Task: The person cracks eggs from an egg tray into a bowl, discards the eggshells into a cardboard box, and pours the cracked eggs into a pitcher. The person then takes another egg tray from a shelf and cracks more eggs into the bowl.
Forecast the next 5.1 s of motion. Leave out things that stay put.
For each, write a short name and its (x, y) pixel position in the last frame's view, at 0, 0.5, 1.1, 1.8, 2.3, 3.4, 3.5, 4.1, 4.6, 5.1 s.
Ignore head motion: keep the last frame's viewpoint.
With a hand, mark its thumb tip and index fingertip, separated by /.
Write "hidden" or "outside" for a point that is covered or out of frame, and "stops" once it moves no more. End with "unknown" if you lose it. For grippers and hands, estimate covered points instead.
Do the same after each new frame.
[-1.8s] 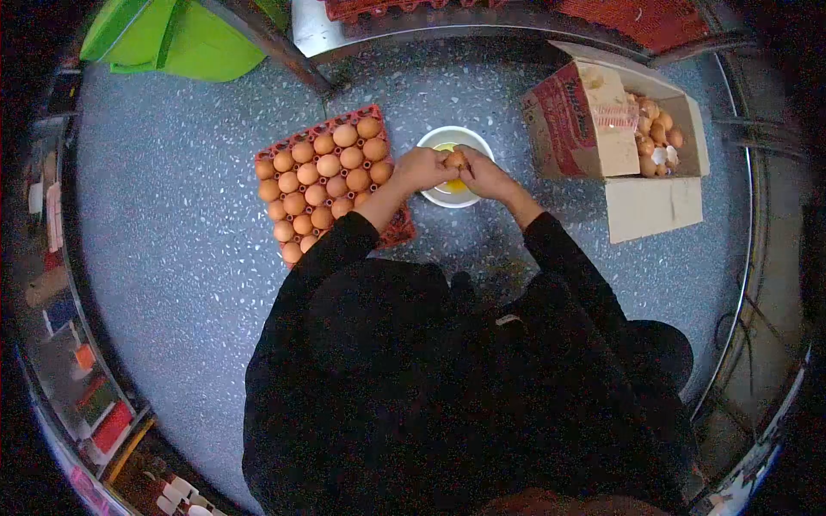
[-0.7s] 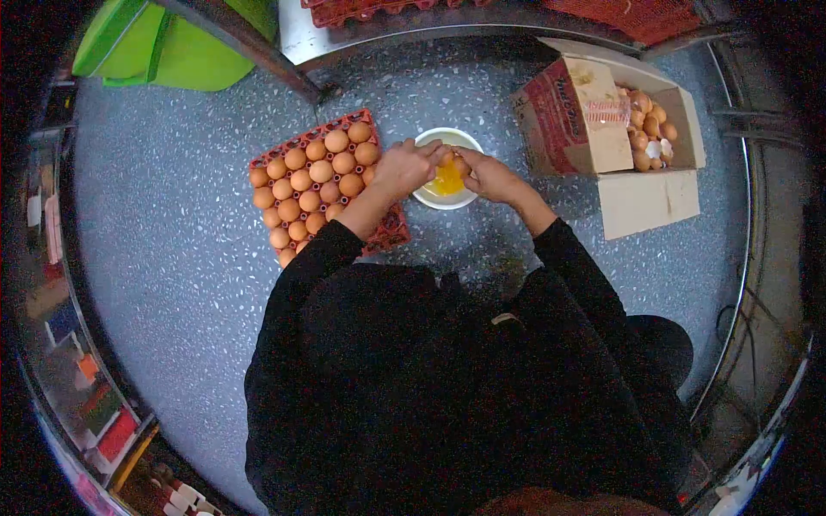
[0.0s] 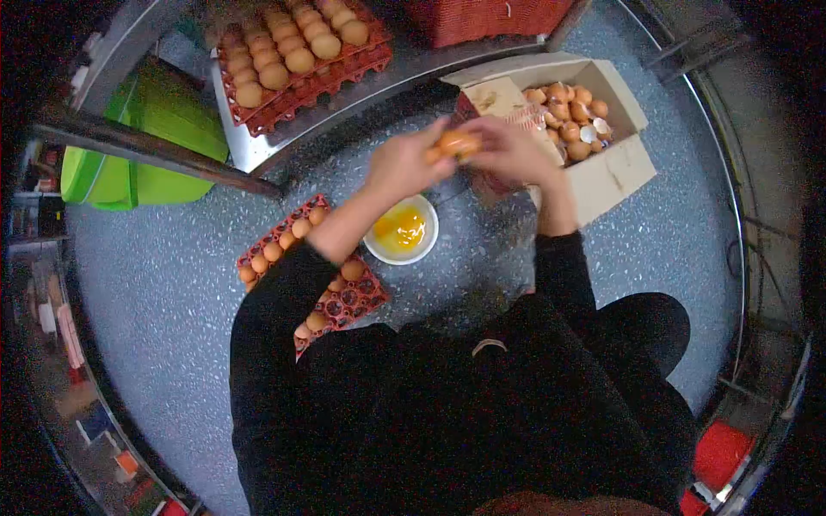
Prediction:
brown egg: (465, 142) (585, 114) (405, 228) (402, 206) (397, 216) (393, 215) (395, 214) (392, 218) stops
brown egg: (441, 150) (554, 107) hidden hidden hidden hidden hidden hidden hidden hidden
brown egg: (352, 270) (347, 273) (342, 276) (356, 239) (379, 229) (370, 229) (371, 229) (371, 229) (369, 229) (365, 233)
left hand: (453, 164)/(448, 121) (545, 95)/(536, 95) (347, 277)/(348, 256) (366, 235)/(370, 225) (381, 216)/(393, 208) (395, 226)/(394, 222) (395, 225)/(394, 220) (395, 230)/(388, 217) (392, 232)/(384, 215) (384, 234)/(380, 209)
right hand: (473, 161)/(465, 132) (562, 97)/(550, 97) (396, 214)/(395, 214) (394, 213)/(399, 191) (397, 223)/(397, 197) (398, 217)/(394, 210) (401, 219)/(397, 208) (398, 224)/(394, 207) (402, 226)/(391, 203) (412, 234)/(391, 204)

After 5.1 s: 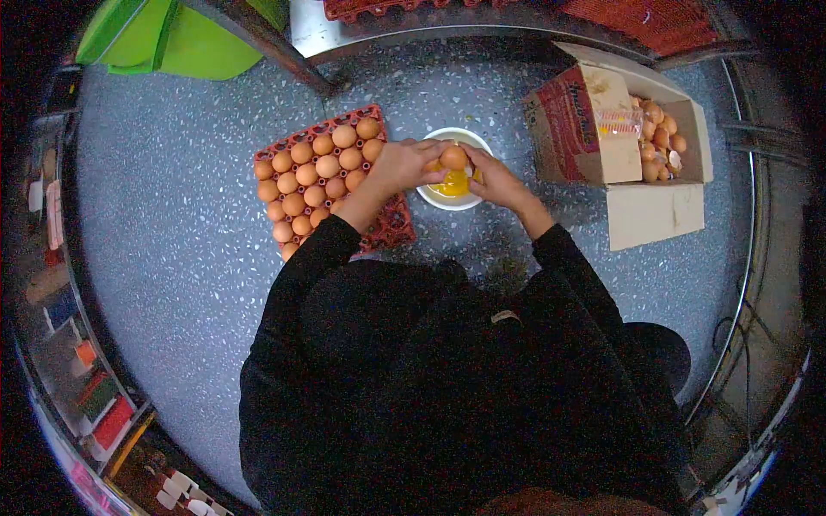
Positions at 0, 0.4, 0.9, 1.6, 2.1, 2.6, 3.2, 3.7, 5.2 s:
brown egg: (453, 157) (452, 150) (552, 114) (480, 113) (460, 158) (472, 156) (462, 161) (480, 168) hidden
brown egg: (436, 165) (431, 156) (524, 102) hidden hidden hidden hidden hidden hidden
brown egg: hidden hidden (337, 248) (337, 248) (343, 239) (349, 231) (441, 165) (447, 166) (452, 161)
left hand: (443, 172)/(448, 144) (436, 167)/(450, 138) (552, 125)/(548, 73) (483, 67)/(513, 110) (335, 243)/(340, 230) (353, 234)/(352, 212) (436, 155)/(450, 154) (452, 163)/(457, 158) (443, 177)/(464, 145)
right hand: (472, 182)/(462, 144) (481, 170)/(464, 138) (547, 139)/(546, 101) (499, 104)/(485, 102) (461, 142)/(451, 145) (470, 151)/(467, 145) (459, 169)/(469, 142) (467, 162)/(470, 153) (488, 157)/(485, 142)

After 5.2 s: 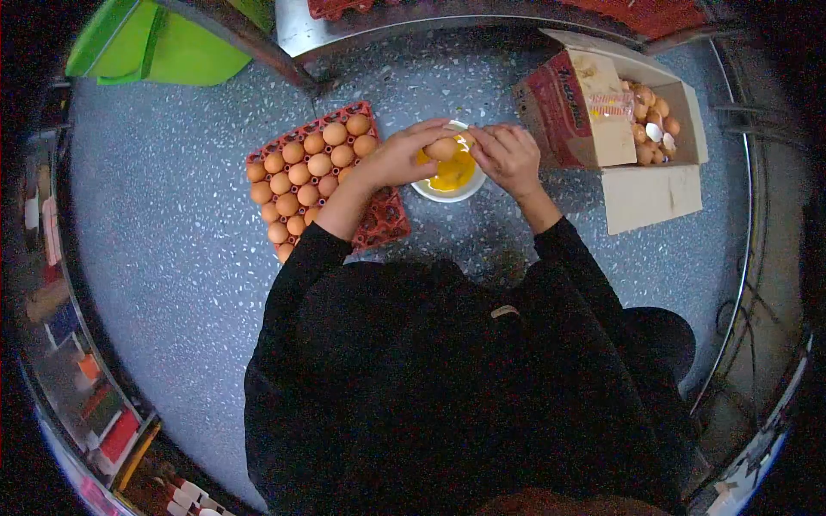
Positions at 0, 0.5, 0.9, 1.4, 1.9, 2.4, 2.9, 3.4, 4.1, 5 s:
brown egg: (443, 148) (605, 94) hidden hidden hidden hidden hidden hidden hidden hidden
eggshell piece: hidden hidden hidden hidden hidden hidden (461, 149) (439, 156) hidden hidden
left hand: (434, 168)/(455, 134) (578, 114)/(568, 71) (578, 136)/(574, 120) (471, 166)/(463, 152) (464, 170)/(463, 160) (456, 167)/(454, 162) (461, 149)/(457, 141) (435, 153)/(427, 149) (671, 115)/(667, 95) (322, 242)/(301, 236)
right hand: (480, 145)/(475, 130) (600, 100)/(606, 97) (682, 122)/(685, 122) (570, 103)/(572, 94) (577, 100)/(579, 93) (577, 99)/(576, 93) (570, 91)/(570, 81) (582, 94)/(580, 84) (749, 171)/(745, 165) (584, 64)/(574, 54)

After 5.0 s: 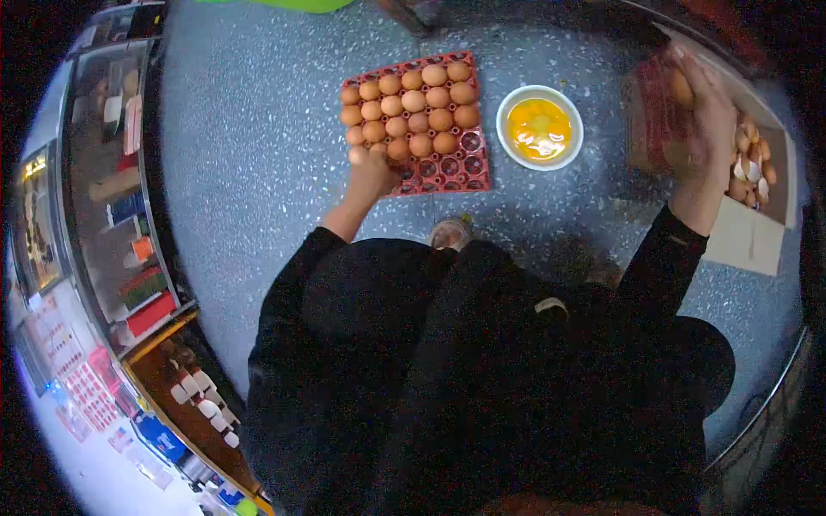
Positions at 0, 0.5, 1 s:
brown egg: (680, 88) (637, 81) (544, 113)
left hand: (399, 174)/(380, 163) (395, 168)/(372, 164) (499, 107)/(511, 112)
right hand: (684, 55)/(677, 44) (636, 50)/(628, 46) (533, 116)/(544, 96)

